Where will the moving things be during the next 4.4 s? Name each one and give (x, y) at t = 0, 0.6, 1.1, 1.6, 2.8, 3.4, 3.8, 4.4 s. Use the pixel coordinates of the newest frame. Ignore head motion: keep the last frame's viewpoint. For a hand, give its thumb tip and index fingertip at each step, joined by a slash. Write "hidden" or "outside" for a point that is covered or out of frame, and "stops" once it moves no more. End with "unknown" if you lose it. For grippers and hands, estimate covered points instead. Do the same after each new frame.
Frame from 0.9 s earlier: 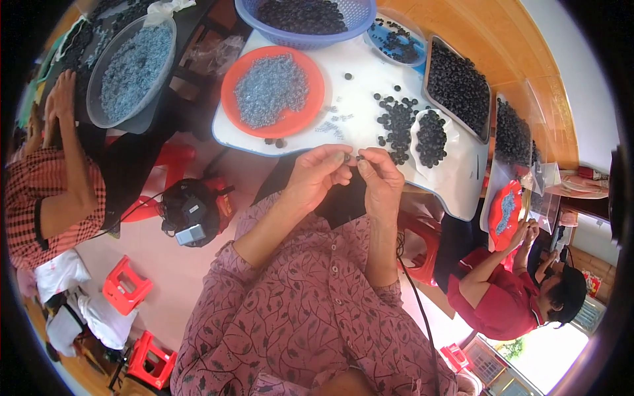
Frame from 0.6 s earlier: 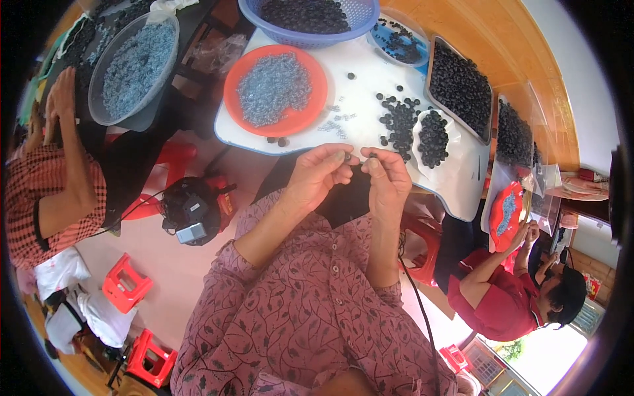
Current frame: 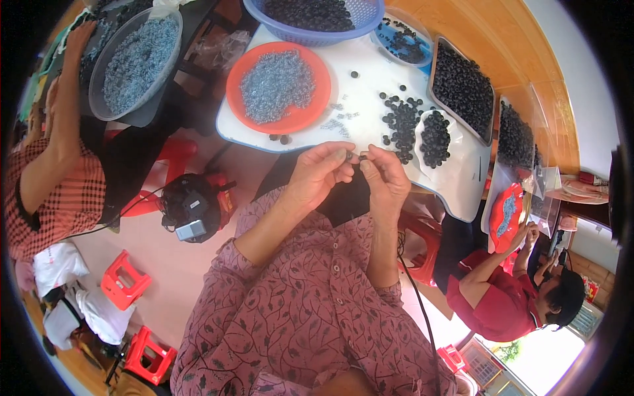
left hand: (340, 151)/(351, 146) (341, 154)/(349, 147) (341, 155)/(350, 148) (342, 157)/(351, 149) (342, 158)/(351, 154) (339, 155)/(349, 152) (341, 158)/(350, 153) (338, 162)/(342, 157)
right hand: (364, 163)/(370, 148) (358, 163)/(368, 148) (357, 162)/(366, 148) (357, 163)/(364, 150) (351, 166)/(358, 157) (353, 166)/(356, 157) (355, 167)/(359, 160) (345, 168)/(348, 163)

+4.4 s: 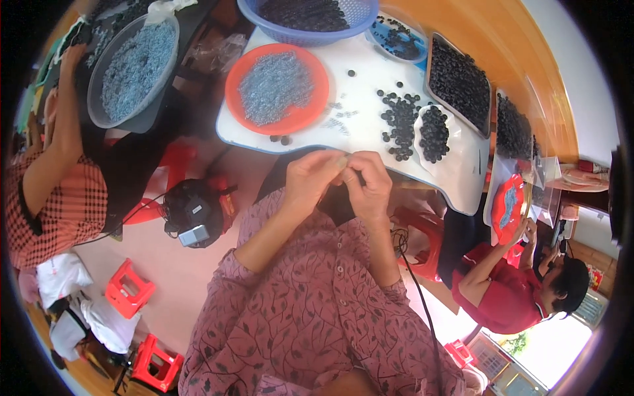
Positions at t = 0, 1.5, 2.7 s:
left hand: (339, 161)/(343, 156) (335, 85)/(338, 88) (364, 141)/(361, 138)
right hand: (346, 167)/(349, 161) (351, 165)/(351, 159) (372, 156)/(374, 145)

